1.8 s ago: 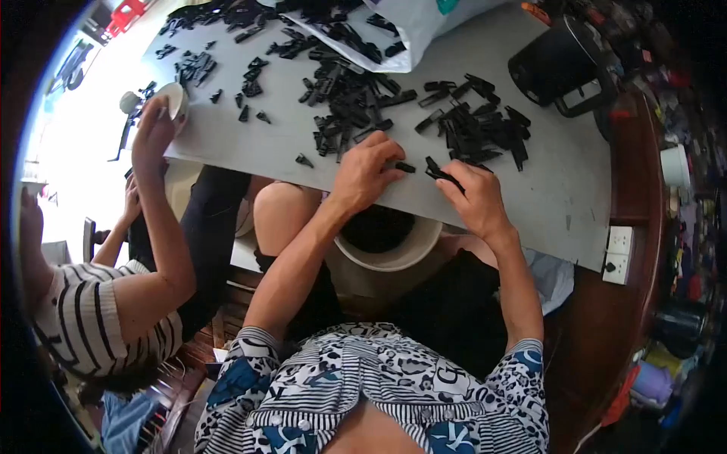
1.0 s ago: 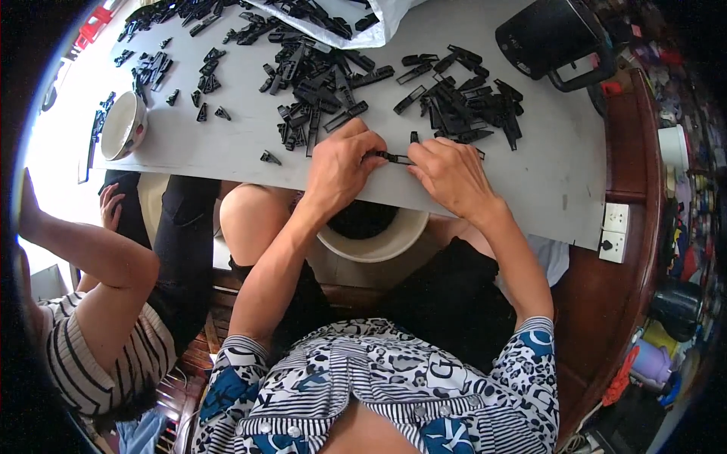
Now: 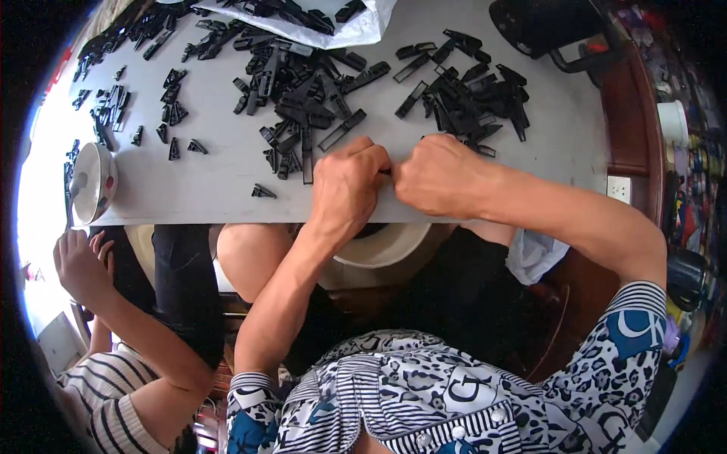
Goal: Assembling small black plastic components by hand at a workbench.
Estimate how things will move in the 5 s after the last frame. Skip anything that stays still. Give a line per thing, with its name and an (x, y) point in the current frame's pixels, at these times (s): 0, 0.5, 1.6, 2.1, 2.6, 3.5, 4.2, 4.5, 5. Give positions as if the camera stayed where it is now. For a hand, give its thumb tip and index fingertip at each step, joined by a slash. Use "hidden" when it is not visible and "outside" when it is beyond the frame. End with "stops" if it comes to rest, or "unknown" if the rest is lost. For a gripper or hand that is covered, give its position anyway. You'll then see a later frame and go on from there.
small black plastic clip: (384, 171) (365, 171) hidden hidden hidden hidden hidden hidden hidden
small black plastic clip: (420, 144) (420, 144) (420, 144) (373, 144) (414, 144) (394, 164) stops
long black slotted plastic piece: hidden hidden hidden hidden (479, 173) (430, 164) (420, 167) (411, 169) (407, 166)
left hand: (377, 175)/(381, 166) (361, 179)/(358, 165) (349, 142)/(343, 133) (360, 153)/(368, 138) (410, 149)/(409, 133) (386, 172)/(388, 159) stops
right hand: (415, 190)/(423, 188) (420, 186)/(435, 179) (411, 219)/(414, 215) (393, 144)/(387, 137) (490, 170)/(475, 153) (443, 164)/(434, 157) (431, 174)/(441, 169) (428, 176)/(435, 171) (430, 166)/(432, 164)

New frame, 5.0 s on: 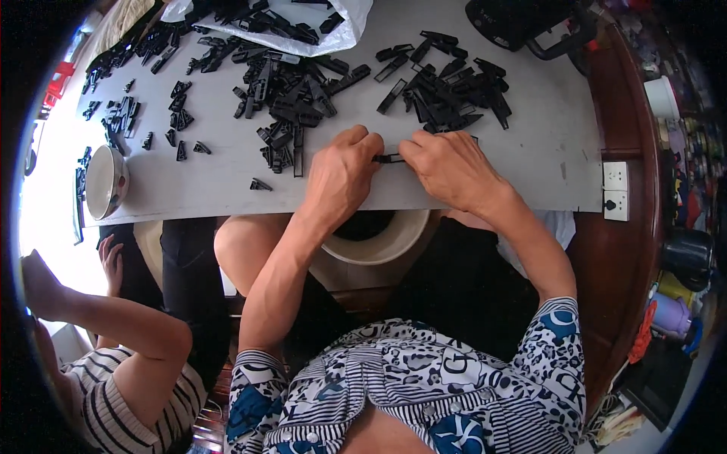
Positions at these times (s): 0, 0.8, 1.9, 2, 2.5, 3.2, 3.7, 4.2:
long black slotted plastic piece: (395, 158) hidden (406, 159) (411, 167) hidden hidden hidden hidden
small black plastic clip: (260, 184) (260, 184) (260, 184) (260, 184) (260, 184) (260, 184) (262, 181) (358, 160)
long black slotted plastic piece: (299, 153) (299, 153) (299, 153) (299, 153) (299, 153) (339, 144) (362, 144) (422, 149)
left hand: (373, 163)/(376, 152) (375, 162)/(373, 154) (369, 166)/(363, 153) (374, 170)/(370, 154) (414, 209)/(401, 208) (330, 154)/(322, 148) (258, 187)/(253, 170) (352, 168)/(350, 154)
right hand: (416, 156)/(418, 154) (416, 168)/(420, 169) (420, 172)/(433, 161) (426, 177)/(439, 168) (417, 223)/(432, 217) (381, 215)/(374, 202) (372, 152)/(365, 134) (424, 158)/(409, 145)

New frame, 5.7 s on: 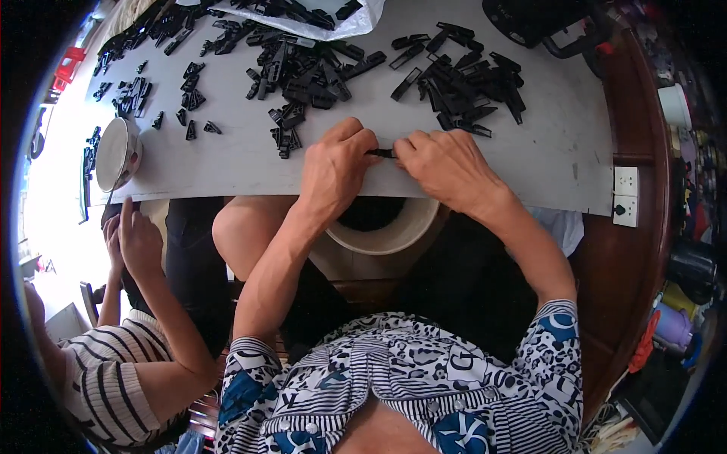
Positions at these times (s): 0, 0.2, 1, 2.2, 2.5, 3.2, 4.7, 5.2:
long black slotted plastic piece: (391, 153) (390, 153) (387, 155) (408, 160) (409, 177) hidden hidden hidden
small black plastic clip: hidden hidden hidden hidden hidden (307, 132) (376, 158) (377, 159)
long black slotted plastic piece: (406, 84) (406, 84) (406, 84) (406, 84) (406, 84) (406, 84) (438, 146) (405, 158)
left hand: (374, 160)/(368, 149) (376, 159)/(369, 148) (374, 158)/(369, 149) (380, 152)/(377, 152) (405, 174)/(393, 174) (312, 141)/(299, 137) (378, 170)/(375, 149) (372, 166)/(368, 153)
right hand: (414, 155)/(416, 154) (413, 156)/(414, 154) (414, 151)/(413, 147) (416, 173)/(424, 160) (409, 188)/(420, 178) (393, 186)/(388, 172) (443, 137)/(425, 139) (409, 162)/(423, 156)

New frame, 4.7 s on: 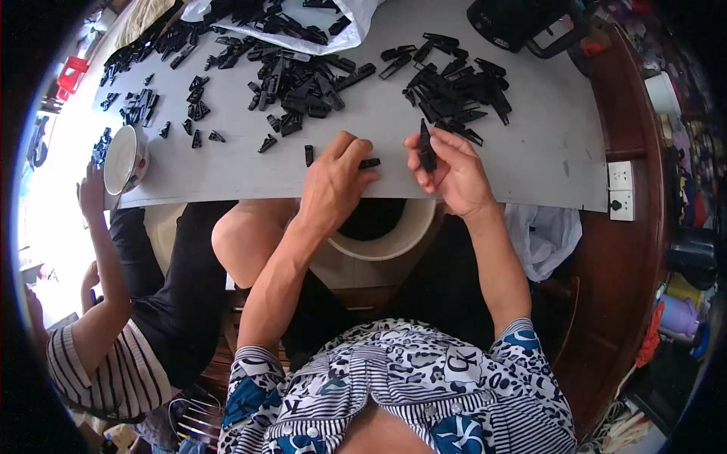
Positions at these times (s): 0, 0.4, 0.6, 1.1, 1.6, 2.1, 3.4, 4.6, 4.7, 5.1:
long black slotted plastic piece: (426, 148) (396, 161) (392, 162) (386, 162) hidden hidden hidden hidden hidden hidden
small black plastic clip: (309, 155) (309, 155) (309, 155) (309, 155) (309, 155) (309, 155) (309, 155) (349, 159) (351, 166) (358, 165)
left hand: (372, 175)/(368, 154) (366, 172)/(362, 159) (367, 171)/(362, 160) (367, 169)/(365, 159) (367, 173)/(366, 166) (363, 172)/(361, 168) (286, 158)/(302, 146) (344, 166)/(340, 156) (348, 170)/(344, 160) (355, 174)/(349, 154)
right hand: (431, 140)/(414, 143) (401, 166)/(414, 160) (400, 167)/(409, 162) (407, 163)/(408, 161) (400, 178)/(410, 180) (395, 173)/(402, 172) (405, 223)/(395, 208) (386, 132)/(391, 116) (383, 128)/(388, 111) (428, 107)/(438, 96)

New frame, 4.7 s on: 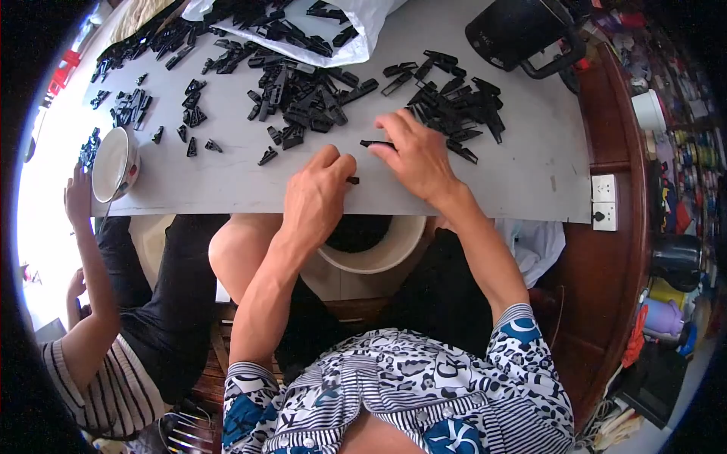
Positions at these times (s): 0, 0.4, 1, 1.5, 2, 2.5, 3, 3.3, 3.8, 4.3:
small black plastic clip: (352, 180) (359, 180) (361, 180) (361, 181) (363, 180) (369, 179) stops
long black slotted plastic piece: hidden (424, 115) (391, 179) (378, 181) (373, 182) (392, 178) (408, 173) (388, 178) (384, 179) hidden
left hand: (348, 184)/(345, 174) (355, 188)/(350, 168) (354, 186)/(349, 174) (354, 186)/(351, 174) (358, 182)/(350, 176) (364, 184)/(354, 177) (363, 186)/(353, 176) (361, 184)/(353, 176) (363, 184)/(353, 175) (355, 177)/(354, 173)
right hand: (384, 143)/(389, 127) (426, 123)/(437, 113) (398, 182)/(405, 174) (397, 183)/(398, 181) (395, 184)/(395, 181) (405, 185)/(406, 171) (408, 194)/(403, 186) (396, 184)/(404, 176) (399, 178)/(400, 176) (393, 190)/(400, 192)

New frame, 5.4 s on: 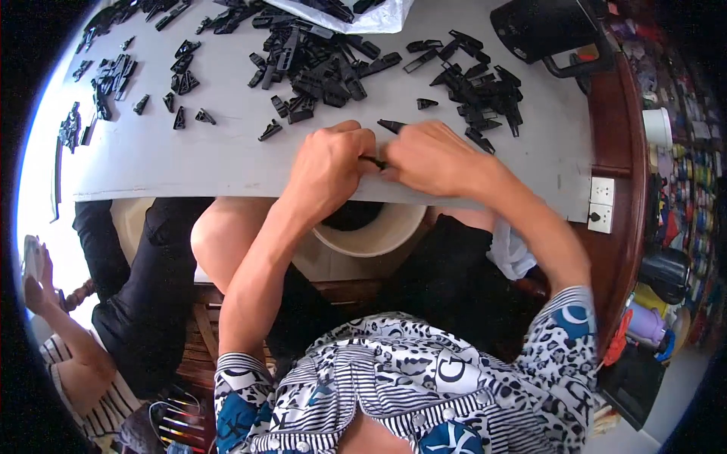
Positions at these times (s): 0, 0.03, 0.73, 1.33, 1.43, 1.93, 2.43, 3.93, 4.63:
small black plastic clip: (368, 160) (372, 160) (401, 183) hidden hidden hidden hidden hidden hidden
long black slotted plastic piece: (382, 165) (389, 164) (422, 185) hidden hidden hidden hidden hidden hidden
long black slotted plastic piece: (393, 126) (393, 126) (393, 126) (409, 130) (408, 132) (396, 115) (392, 132) (458, 139) (424, 148)
small black plastic clip: (427, 103) (427, 103) (427, 103) (427, 103) (427, 103) (423, 102) (423, 125) (410, 141) (397, 145)
left hand: (369, 162)/(363, 153) (368, 163)/(360, 154) (412, 189)/(407, 170) (404, 137)/(406, 117) (411, 148)/(405, 128) (378, 144)/(396, 118) (368, 143)/(384, 126) (397, 155)/(403, 138) (388, 152)/(388, 136)
right hand: (396, 174)/(409, 171) (397, 175)/(412, 171) (424, 197)/(441, 188) (404, 225)/(400, 211) (412, 223)/(408, 210) (426, 106)/(427, 93) (424, 130)/(431, 120) (473, 137)/(462, 130) (426, 156)/(438, 147)

